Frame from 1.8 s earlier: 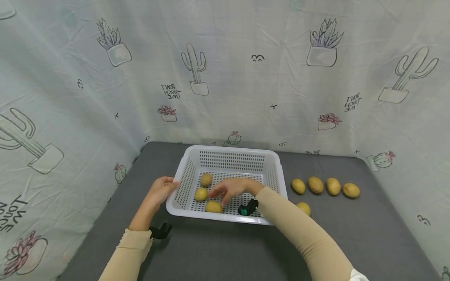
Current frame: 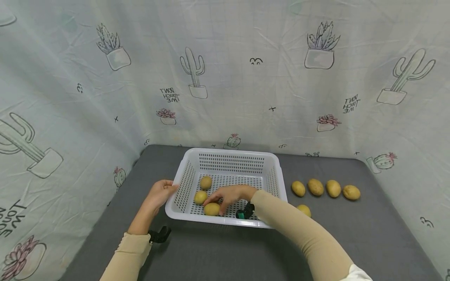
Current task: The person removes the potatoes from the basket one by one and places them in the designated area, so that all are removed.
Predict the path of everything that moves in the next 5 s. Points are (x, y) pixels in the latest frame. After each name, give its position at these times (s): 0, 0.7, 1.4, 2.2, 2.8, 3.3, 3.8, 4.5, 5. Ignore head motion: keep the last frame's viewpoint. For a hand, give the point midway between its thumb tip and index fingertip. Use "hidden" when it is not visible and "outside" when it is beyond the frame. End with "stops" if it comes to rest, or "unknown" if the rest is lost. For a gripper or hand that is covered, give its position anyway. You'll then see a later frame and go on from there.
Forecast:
oblong yellow potato: (212, 209) (213, 203) (218, 181) (240, 167) (280, 165) (307, 181) (318, 201) (320, 210) (321, 211)
right hand: (209, 212) (209, 205) (214, 182) (237, 168) (279, 166) (308, 182) (319, 202) (319, 210) (319, 211)

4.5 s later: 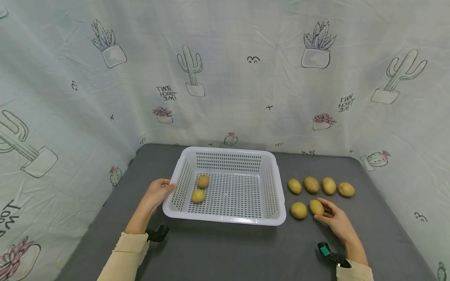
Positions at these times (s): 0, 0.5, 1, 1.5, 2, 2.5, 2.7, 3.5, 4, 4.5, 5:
right hand: (315, 207) (315, 208) (317, 208) (324, 203) (308, 196) (286, 190) (275, 185) (231, 162) (211, 161) (205, 168) (201, 178)

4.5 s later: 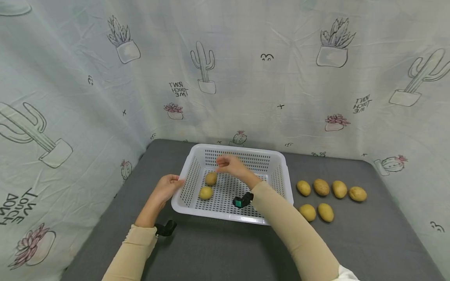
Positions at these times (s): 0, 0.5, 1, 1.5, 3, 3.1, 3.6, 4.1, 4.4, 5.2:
brownish potato: (211, 179) (211, 179) (211, 179) (211, 178) (220, 155) (222, 151) (235, 154) (267, 165) (294, 174) (347, 194)
right hand: (213, 166) (210, 176) (207, 179) (207, 181) (216, 155) (218, 152) (232, 154) (264, 165) (292, 173) (347, 193)

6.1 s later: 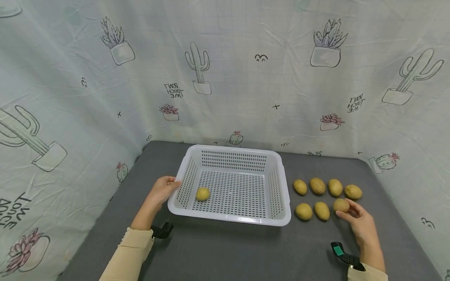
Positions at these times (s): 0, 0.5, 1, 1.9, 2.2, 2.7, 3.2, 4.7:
right hand: (341, 206) (339, 210) (342, 210) (347, 203) (336, 194) (302, 192) (265, 181) (200, 180)

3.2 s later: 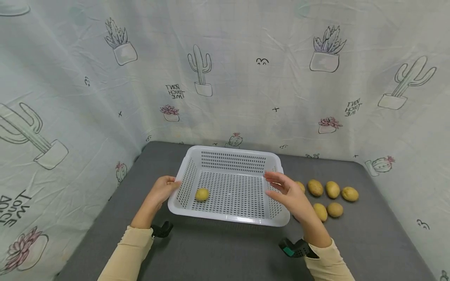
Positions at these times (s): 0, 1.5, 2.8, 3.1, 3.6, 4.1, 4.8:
small pale yellow potato: (202, 195) (202, 195) (203, 194) (205, 193) (212, 181) (223, 169) (252, 160)
right hand: (265, 183) (200, 181) (198, 197) (201, 195) (207, 184) (217, 170) (247, 161)

